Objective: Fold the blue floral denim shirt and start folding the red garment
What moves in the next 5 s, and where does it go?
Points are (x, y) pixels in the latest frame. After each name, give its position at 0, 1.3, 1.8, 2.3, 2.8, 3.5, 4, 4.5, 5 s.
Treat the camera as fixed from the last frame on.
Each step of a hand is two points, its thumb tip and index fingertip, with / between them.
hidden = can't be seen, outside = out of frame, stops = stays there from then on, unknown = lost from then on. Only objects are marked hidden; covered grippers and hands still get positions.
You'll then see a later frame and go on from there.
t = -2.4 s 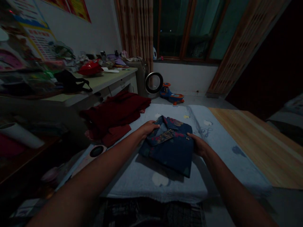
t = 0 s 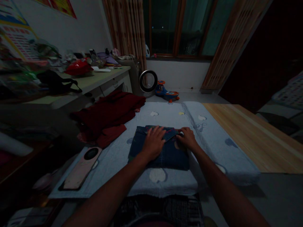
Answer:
left hand: (163, 141)/(165, 131) (173, 151)/(170, 139) (151, 134)/(154, 129) (146, 135)/(145, 134) (147, 133)/(148, 132) (142, 128)/(144, 124) (158, 139)/(156, 131) (159, 139)/(156, 131) unknown
right hand: (177, 136)/(177, 131) (174, 140)/(174, 133) (161, 137)/(162, 129) (159, 139)/(160, 132) unknown

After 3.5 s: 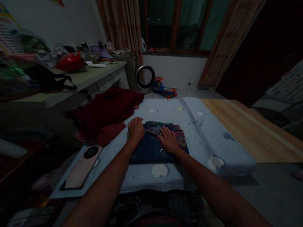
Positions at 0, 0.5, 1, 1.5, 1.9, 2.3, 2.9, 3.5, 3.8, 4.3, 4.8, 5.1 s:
left hand: (143, 125)/(144, 120) (159, 135)/(157, 128) (159, 135)/(157, 128) unknown
right hand: (159, 136)/(160, 129) (162, 135)/(162, 128) (169, 127)/(171, 121) (168, 126)/(172, 122) (166, 125)/(171, 119) (161, 130)/(164, 124) (161, 130)/(164, 124) (161, 130)/(164, 124) (163, 127)/(165, 122) (164, 128)/(167, 121) (166, 131)/(167, 125) (169, 137)/(170, 129)

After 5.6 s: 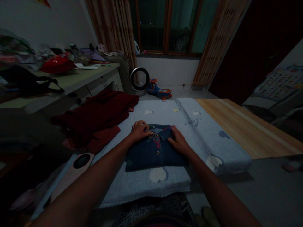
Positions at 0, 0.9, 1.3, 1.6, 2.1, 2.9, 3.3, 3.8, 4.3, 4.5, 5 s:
blue floral denim shirt: (156, 148) (158, 146) (188, 125) (210, 118) (222, 115) (218, 119) stops
dark red garment: (97, 112) (97, 112) (97, 112) (97, 112) (97, 112) (97, 112) (97, 112) (97, 112) (97, 112) (102, 112) (121, 112)
left hand: (151, 133)/(147, 129) (145, 139)/(144, 134) (170, 122)/(168, 115) (194, 115)/(191, 109) (208, 113)/(202, 108) (205, 128)/(204, 119) (170, 139)/(173, 128) (120, 136)/(122, 129) (89, 131)/(70, 121) (85, 133)/(58, 126) (141, 128)/(143, 116)
right hand: (169, 139)/(171, 128) (176, 138)/(174, 133) (202, 119)/(200, 115) (224, 113)/(222, 111) (236, 108)/(239, 107) (210, 113)/(213, 111) (208, 111)/(212, 106) (160, 130)/(160, 126) stops

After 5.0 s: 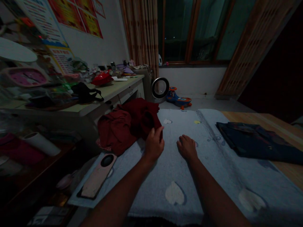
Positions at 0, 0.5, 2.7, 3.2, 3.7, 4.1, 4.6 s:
dark red garment: (142, 119) (151, 126) (154, 127) (166, 134) stops
left hand: (161, 139)/(163, 127) (167, 159)/(173, 152) (160, 135)/(160, 132) (154, 130)/(158, 130) (156, 133)/(156, 128) (149, 130)/(155, 128) (153, 132)/(151, 125)
right hand: (179, 141)/(179, 139) (176, 145)/(174, 138) (172, 152)/(173, 134) (193, 133)/(189, 130) (179, 143)/(182, 139) (186, 137)/(187, 132) (187, 135)/(186, 131)

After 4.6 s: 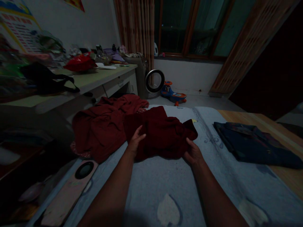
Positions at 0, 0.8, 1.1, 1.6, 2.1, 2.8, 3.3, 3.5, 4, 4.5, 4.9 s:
dark red garment: (159, 134) (161, 135) (160, 134) (160, 134) (158, 132) (157, 128) (165, 141) (165, 141) (167, 138) (165, 151) (163, 148)
left hand: (145, 134)/(143, 125) (149, 134)/(143, 126) (149, 134)/(143, 126) (148, 134)/(143, 125) (173, 159)/(174, 138) (164, 137)/(163, 127) (165, 134)/(164, 128) (158, 137)/(151, 128) (171, 156)/(154, 130) (140, 144)/(129, 137) (150, 145)/(141, 140)
right hand: (185, 138)/(183, 132) (181, 146)/(178, 135) (181, 144)/(178, 135) (180, 139)/(179, 134) unknown

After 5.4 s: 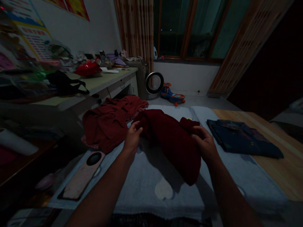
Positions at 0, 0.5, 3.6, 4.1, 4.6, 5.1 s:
dark red garment: (170, 139) (146, 151) (166, 143) (165, 144) (165, 144) (166, 142)
left hand: (143, 128)/(140, 121) (125, 134)/(117, 129) (149, 172)/(156, 151) (142, 151)/(146, 150) (123, 136)/(121, 134) (129, 133)/(129, 127)
right hand: (189, 136)/(189, 129) (172, 140)/(172, 136) (202, 132)/(201, 131) unknown

